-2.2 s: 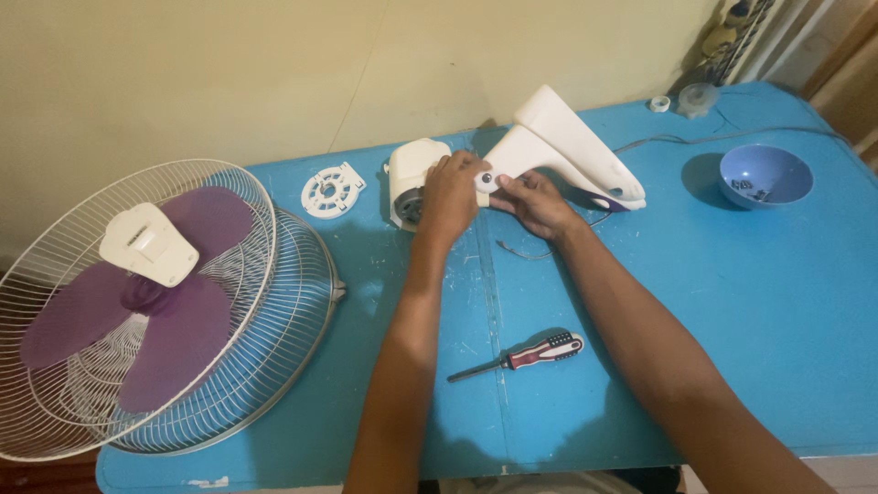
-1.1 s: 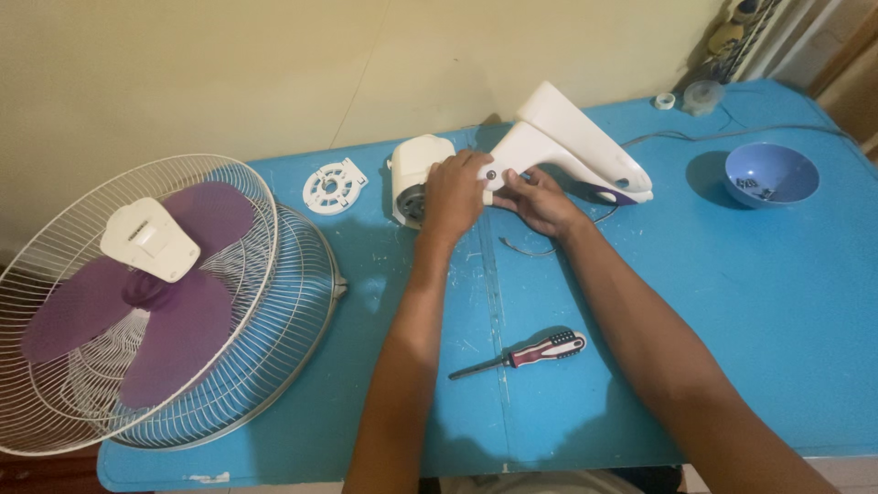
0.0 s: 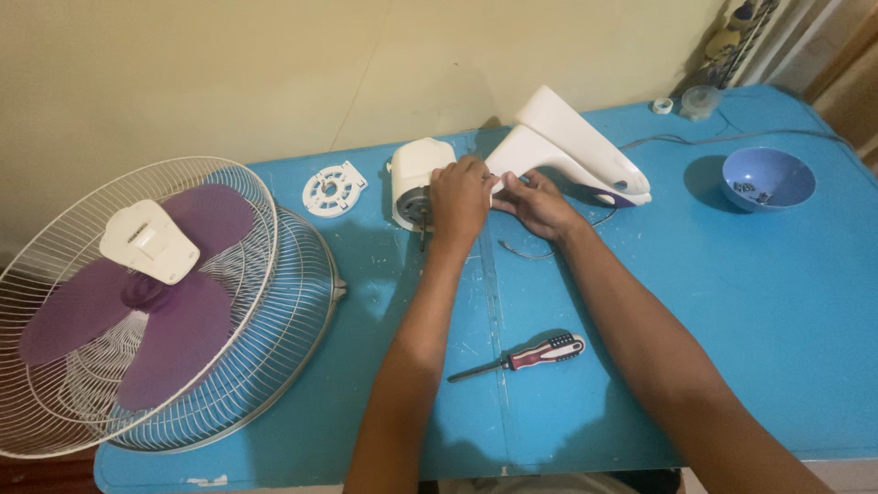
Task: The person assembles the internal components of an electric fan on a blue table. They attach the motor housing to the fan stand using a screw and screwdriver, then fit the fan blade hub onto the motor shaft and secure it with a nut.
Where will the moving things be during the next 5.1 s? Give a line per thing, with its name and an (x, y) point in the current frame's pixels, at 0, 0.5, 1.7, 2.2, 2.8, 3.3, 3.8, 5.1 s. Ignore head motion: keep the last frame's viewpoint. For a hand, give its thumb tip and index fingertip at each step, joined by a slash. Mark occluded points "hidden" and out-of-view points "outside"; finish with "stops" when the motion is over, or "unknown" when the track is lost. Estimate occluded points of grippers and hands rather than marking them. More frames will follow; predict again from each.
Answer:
red, white and black screwdriver: (528, 357) (528, 357) (478, 167) (478, 167) (507, 162) (487, 135) (478, 141) (487, 136)
left hand: (495, 180)/(486, 178) (551, 287)/(539, 262) (487, 177)/(487, 146) (490, 176)/(488, 146) (531, 162)/(519, 150) (491, 146)/(488, 110) (484, 134)/(478, 102) (509, 128)/(487, 108)

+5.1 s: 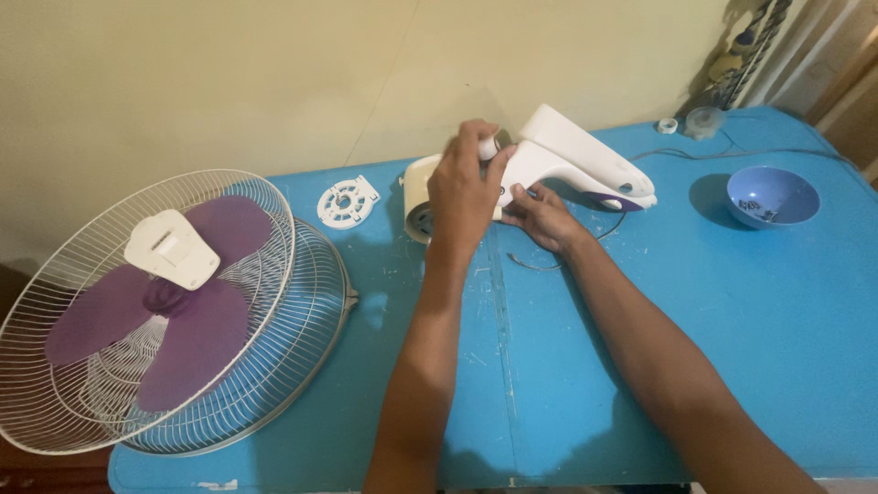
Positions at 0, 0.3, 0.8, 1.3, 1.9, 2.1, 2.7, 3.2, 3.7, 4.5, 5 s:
red, white and black screwdriver: (490, 154) (492, 159) (495, 155) (507, 162) (516, 160) (509, 175) (493, 157) (492, 156) (497, 158) (490, 164) (483, 165)
left hand: (511, 146)/(489, 127) (496, 153)/(495, 132) (515, 158)/(495, 137) (523, 158)/(517, 136) (515, 170)/(529, 142) (531, 181)/(529, 149) (514, 153)/(502, 141) (492, 158)/(498, 129) (506, 164)/(507, 131) (501, 164)/(496, 138) (510, 159)/(486, 146)

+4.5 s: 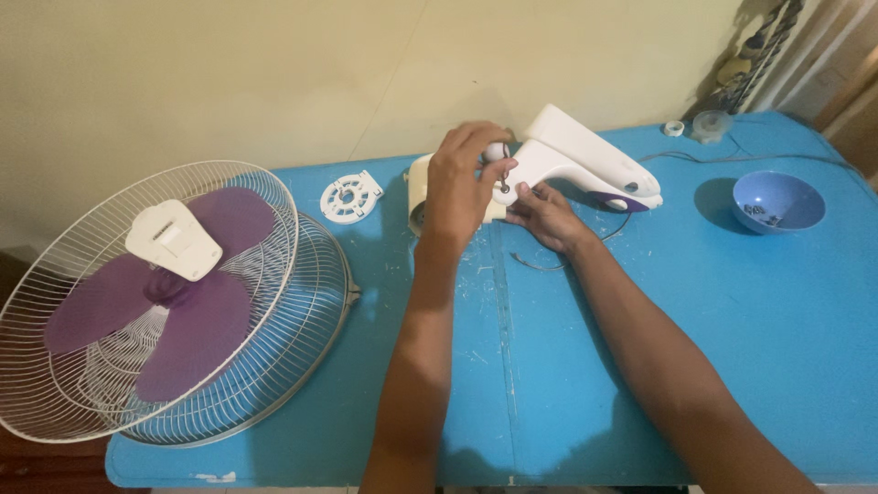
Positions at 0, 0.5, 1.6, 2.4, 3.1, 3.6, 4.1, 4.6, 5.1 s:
red, white and black screwdriver: (499, 161) (492, 162) (524, 165) (494, 153) (507, 153) (507, 145) (506, 138) (506, 131) (504, 175)
left hand: (510, 161)/(507, 134) (520, 156)/(495, 143) (546, 177)/(540, 139) (510, 146)/(493, 119) (522, 149)/(515, 128) (513, 92)/(514, 103) (540, 95)/(539, 121) (499, 72)/(515, 88) (484, 70)/(496, 104)

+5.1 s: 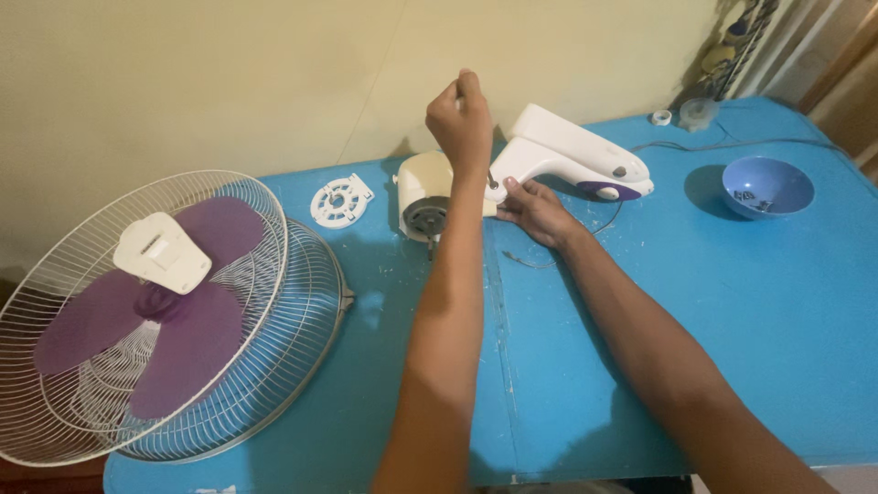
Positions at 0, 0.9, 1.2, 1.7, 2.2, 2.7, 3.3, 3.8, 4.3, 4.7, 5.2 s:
red, white and black screwdriver: (490, 176) (495, 147) (490, 170) (495, 138) (482, 156) (482, 169) (486, 128) (483, 117) (472, 119) (474, 123) (496, 129)
white fan motor and stand assembly: (524, 159) (524, 159) (525, 157) (525, 159) (525, 159) (522, 158) (517, 160) (517, 160) (512, 160) (518, 170) (516, 180)
left hand: (464, 71)/(479, 105) (512, 74)/(502, 88) (485, 72)/(495, 97) (502, 81)/(499, 114) (465, 70)/(472, 101) (462, 80)/(474, 113) (485, 57)/(498, 81) (471, 118)/(456, 131) (458, 180)/(453, 155) (458, 177)/(450, 155) (414, 167)/(404, 162)
right hand: (511, 180)/(495, 186) (510, 181)/(499, 190) (510, 181)/(499, 190) (510, 181)/(497, 185) (508, 178)/(499, 183) (508, 176)/(503, 180) (514, 124)/(532, 98) (479, 95)/(467, 65) (462, 97)/(457, 72) (460, 98)/(460, 67) (481, 111)/(501, 80)

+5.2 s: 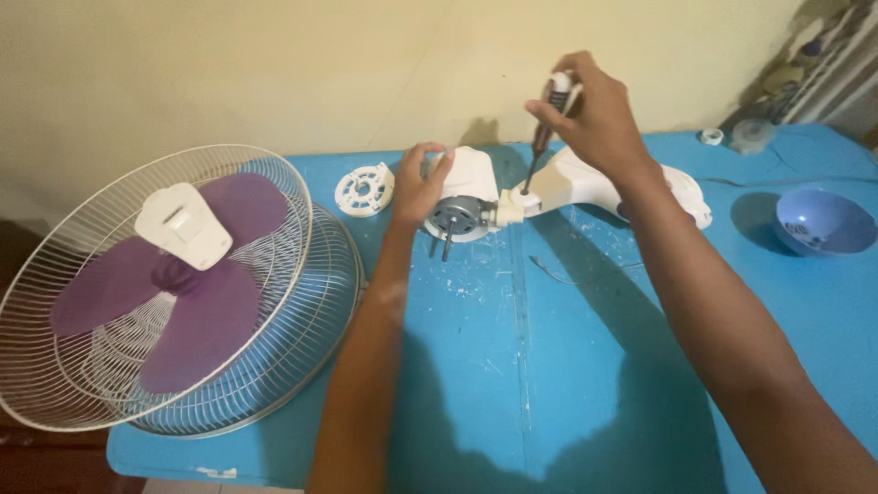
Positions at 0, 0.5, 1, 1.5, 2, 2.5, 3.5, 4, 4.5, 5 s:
red, white and black screwdriver: (545, 126) (604, 177) (603, 172) (604, 119) (623, 212) (609, 225) (617, 228) stops
white fan motor and stand assembly: (554, 181) (551, 174) (554, 169) (554, 152) (561, 138) (563, 152) stops
round white slotted motor cover: (365, 189) (365, 189) (365, 189) (365, 189) (365, 189) (365, 189) (374, 167) (473, 154) (501, 244) (496, 243)
left hand: (451, 156)/(441, 150) (460, 197)/(437, 159) (461, 197)/(440, 159) (469, 208)/(446, 167) (432, 190)/(442, 169) (436, 196)/(423, 182) (398, 182)/(352, 178) (454, 189)/(420, 152) (475, 261)/(461, 227) (473, 259)/(459, 237)
right hand: (532, 106)/(557, 76) (614, 176)/(647, 153) (613, 189)/(613, 159) (606, 136)/(616, 115) (636, 226)/(632, 204) (619, 235)/(618, 205) (404, 184)/(375, 149) (501, 167)/(515, 129) (534, 237)/(533, 213) (522, 256)/(540, 211)

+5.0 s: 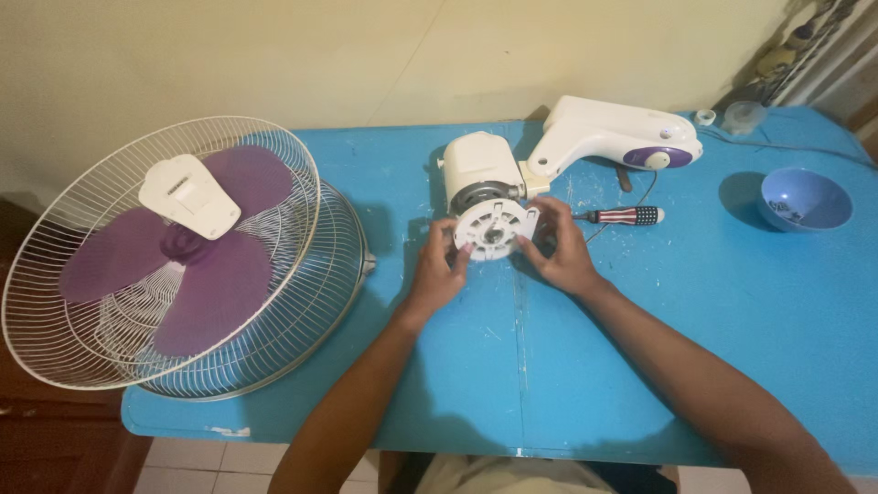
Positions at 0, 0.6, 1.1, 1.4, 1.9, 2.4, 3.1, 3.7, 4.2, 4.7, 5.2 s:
round white slotted motor cover: (492, 229) (484, 218) (485, 212) (484, 211) (484, 210) (484, 208) stops
left hand: (471, 245)/(457, 223) (464, 236)/(448, 221) (462, 231)/(449, 217) (459, 229)/(450, 218) (451, 227)/(446, 214) (452, 224)/(445, 208) (450, 221)/(446, 204) (454, 221)/(449, 185) (484, 212)/(465, 160) (485, 209)/(470, 168) (483, 208)/(468, 170)
right hand: (519, 242)/(537, 197) (520, 232)/(524, 192) (518, 232)/(528, 187) (518, 232)/(528, 187) (521, 230)/(528, 190) (519, 231)/(521, 193) (517, 233)/(520, 194) (499, 212)/(502, 161) (505, 210)/(510, 167) (504, 208)/(512, 167) (507, 205)/(505, 170)

